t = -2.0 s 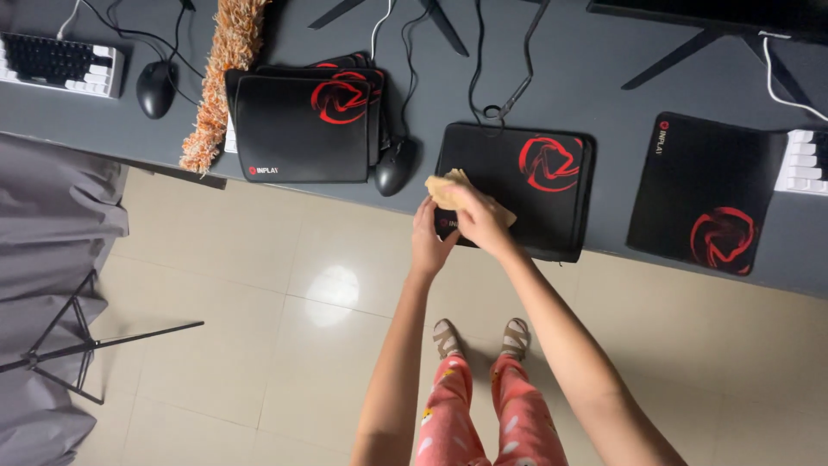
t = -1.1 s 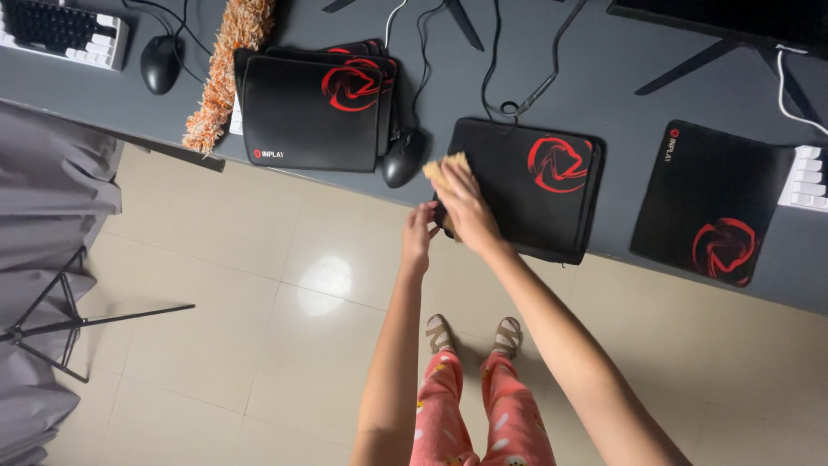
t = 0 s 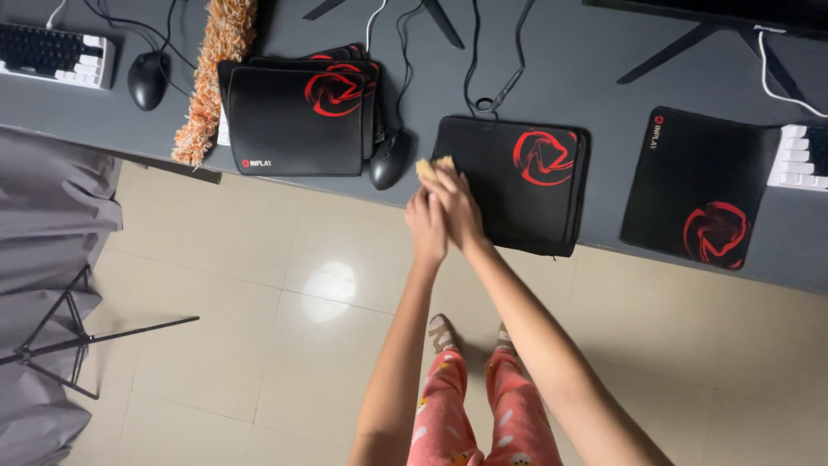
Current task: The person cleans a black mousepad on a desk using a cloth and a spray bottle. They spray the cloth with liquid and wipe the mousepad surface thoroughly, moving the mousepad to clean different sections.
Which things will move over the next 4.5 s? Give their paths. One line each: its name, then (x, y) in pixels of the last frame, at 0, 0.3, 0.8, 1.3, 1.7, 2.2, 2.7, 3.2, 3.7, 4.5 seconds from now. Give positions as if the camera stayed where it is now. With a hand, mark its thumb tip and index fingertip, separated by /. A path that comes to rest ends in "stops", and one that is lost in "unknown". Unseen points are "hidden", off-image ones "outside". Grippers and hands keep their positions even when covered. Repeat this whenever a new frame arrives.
tan cleaning cloth: (437, 173) (465, 127) (522, 124) (528, 166) (550, 160) (549, 148) (547, 178) (464, 188) (499, 195) (499, 215)
left hand: (431, 196)/(431, 192) (482, 172)/(458, 148) (485, 179)/(469, 156) (495, 198)/(480, 153) (500, 204)/(480, 153) (500, 204)/(488, 156) (458, 182)/(456, 161) (435, 174)/(437, 157) (434, 178)/(444, 164) (434, 187)/(436, 174)
right hand: (435, 196)/(422, 176) (460, 151)/(452, 128) (502, 151)/(500, 120) (526, 181)/(516, 159) (539, 183)/(542, 147) (528, 174)/(537, 136) (526, 207)/(532, 168) (472, 206)/(465, 173) (501, 219)/(499, 188) (461, 232)/(458, 219)

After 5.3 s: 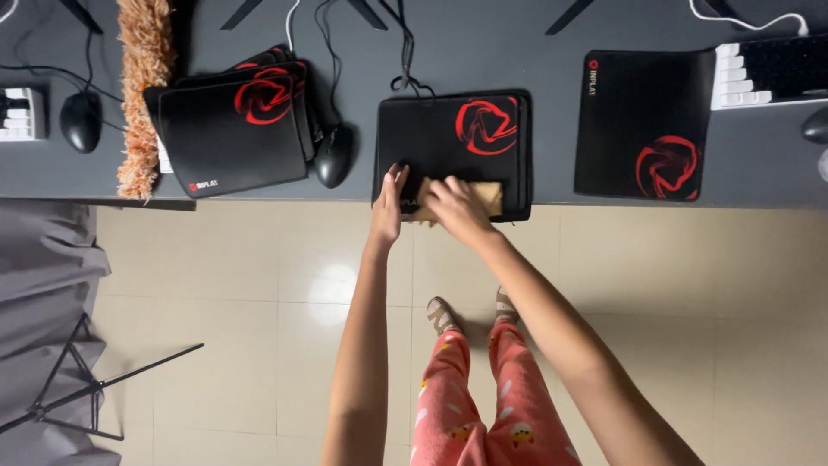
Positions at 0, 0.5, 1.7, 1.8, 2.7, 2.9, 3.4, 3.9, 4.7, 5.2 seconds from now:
tan cleaning cloth: (468, 198) (520, 198) (482, 109) (477, 120) (490, 128) (495, 112) (497, 173) (486, 180) (570, 200) (560, 211)
black mousepad with red logo: (450, 155) (450, 155) (450, 155) (450, 155) (450, 155) (450, 155) (455, 152) (461, 154) (607, 132) (611, 143)
left hand: (385, 173)/(395, 162) (403, 171)/(405, 163) (446, 208)/(415, 164) (449, 207)/(411, 162) (447, 217)/(407, 160) (423, 196)/(405, 165) (401, 187)/(386, 170) (412, 185)/(404, 175) (547, 148)/(529, 133) (550, 160)/(546, 132)
right hand: (433, 211)/(428, 202) (488, 204)/(486, 190) (469, 108)/(463, 82) (460, 121)/(454, 92) (497, 139)/(494, 114) (501, 124)/(501, 93) (492, 167)/(506, 140) (475, 171)/(492, 148) (593, 180)/(586, 173) (578, 191)/(569, 186)

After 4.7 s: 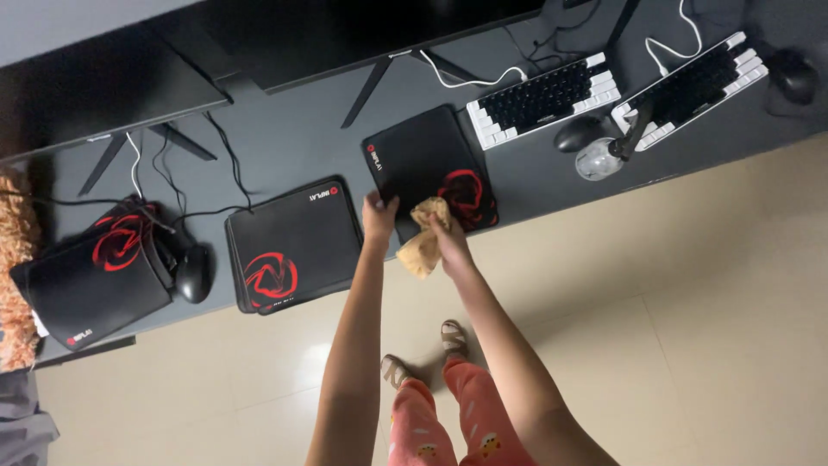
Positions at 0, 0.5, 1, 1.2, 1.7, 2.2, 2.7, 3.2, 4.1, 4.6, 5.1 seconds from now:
tan cleaning cloth: (424, 236) (421, 247) (425, 254) (388, 238) (277, 255) (278, 226) (267, 240) (261, 211) (288, 201) (339, 206) (333, 186)
left hand: (396, 197)/(378, 189) (402, 206)/(388, 185) (398, 220)/(385, 192) (374, 226)/(373, 220) (252, 273)/(253, 263) (281, 282)/(262, 264) (283, 287)/(265, 267) (300, 279)/(257, 262) (323, 278)/(289, 243) (331, 273)/(290, 225) (331, 270)/(287, 224)
right hand: (432, 213)/(431, 208) (426, 226)/(424, 223) (431, 231)/(433, 226) (391, 226)/(393, 214) (304, 219)/(298, 215) (268, 260)/(246, 242) (276, 274)/(246, 261) (242, 232)/(225, 206) (268, 224)/(249, 210) (331, 225)/(305, 205) (309, 203)/(297, 177)

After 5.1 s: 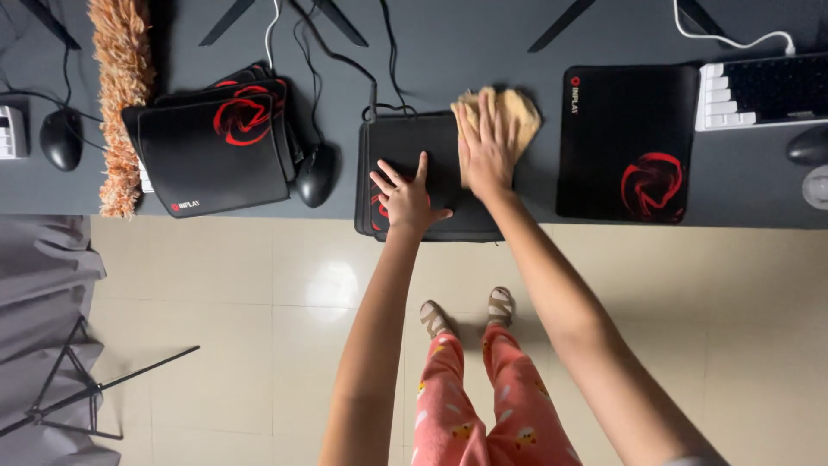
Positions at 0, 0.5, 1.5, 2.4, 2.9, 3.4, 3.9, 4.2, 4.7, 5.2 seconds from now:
tan cleaning cloth: (497, 129) (496, 156) (406, 142) (389, 155) (417, 183) (428, 170) (418, 166) (483, 164) (479, 145) (482, 133)
left hand: (450, 219)/(423, 153) (445, 213)/(421, 160) (384, 214)/(364, 197) (362, 218)/(368, 212) (369, 216)/(361, 209) (367, 197)/(377, 216) (398, 199)/(370, 181) (425, 205)/(388, 179) (440, 203)/(397, 177) (445, 203)/(399, 173)
right hand: (460, 138)/(461, 104) (460, 172)/(456, 141) (379, 162)/(359, 137) (359, 182)/(344, 154) (401, 221)/(381, 192) (397, 204)/(389, 171) (397, 199)/(385, 167) (455, 181)/(452, 148) (445, 169)/(440, 136) (451, 147)/(451, 114)

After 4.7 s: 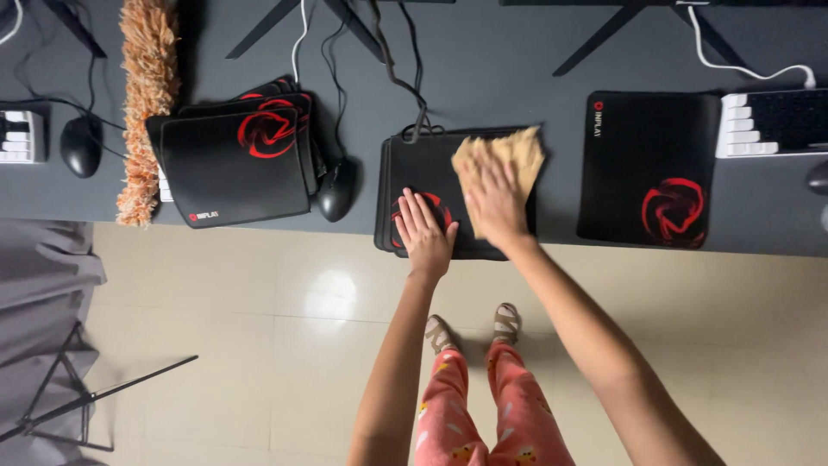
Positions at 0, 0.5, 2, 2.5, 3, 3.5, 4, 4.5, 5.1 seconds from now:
tan cleaning cloth: (499, 168) (503, 157) (410, 181) (530, 201) (585, 238) (664, 242) (657, 235) (680, 272) (720, 223)
black mousepad with red logo: (462, 192) (462, 192) (462, 192) (465, 197) (559, 188) (619, 192) (607, 186) (610, 191) (676, 203)
left hand: (458, 222)/(416, 196) (462, 223)/(418, 192) (386, 214)/(378, 195) (419, 228)/(397, 203) (551, 247)/(551, 232) (555, 126)/(605, 134) (544, 210)/(540, 189) (544, 205)/(551, 184) (564, 171)/(534, 142)
right hand: (465, 190)/(462, 158) (471, 169)/(474, 137) (399, 206)/(386, 175) (505, 215)/(507, 182) (578, 213)/(612, 162) (669, 212)/(671, 215) (658, 207)/(673, 183) (660, 260)/(665, 257) (707, 193)/(716, 195)

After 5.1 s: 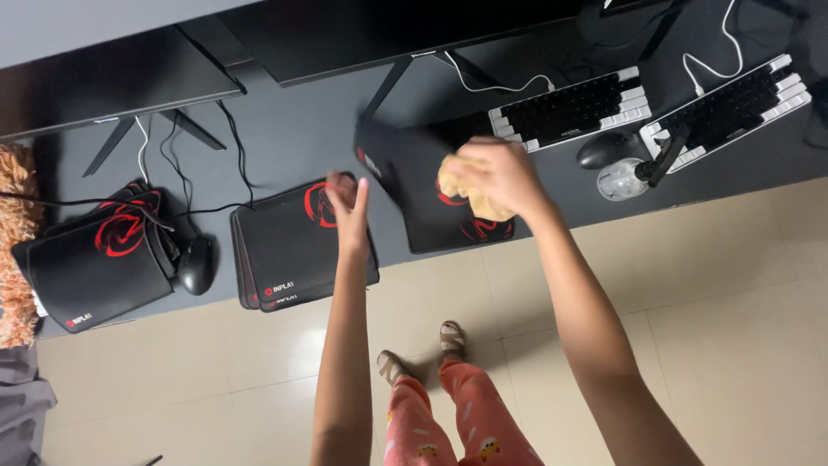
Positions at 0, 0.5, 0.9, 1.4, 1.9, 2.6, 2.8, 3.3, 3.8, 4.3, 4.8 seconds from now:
tan cleaning cloth: (475, 188) (501, 211) (491, 189) (304, 228) (295, 230) (275, 228) (267, 205) (324, 184) (319, 219) (328, 215) (322, 195)
black mousepad with red logo: (437, 183) (445, 175) (450, 175) (471, 161) stops
left hand: (364, 182)/(340, 166) (411, 208)/(399, 199) (413, 226)/(409, 222) (295, 260)/(287, 251) (299, 268)/(271, 249) (315, 270)/(277, 250) (332, 258)/(292, 244) (343, 251)/(296, 236) (339, 250)/(308, 222) (340, 248)/(315, 219) (359, 251)/(314, 216)
right hand: (452, 168)/(464, 166) (494, 188)/(501, 185) (480, 185)/(491, 175) (318, 230)/(307, 209) (294, 255)/(282, 235) (271, 247)/(255, 228) (262, 217)/(249, 198) (322, 196)/(312, 174) (317, 228)/(302, 203) (317, 227)/(309, 198) (316, 208)/(307, 180)

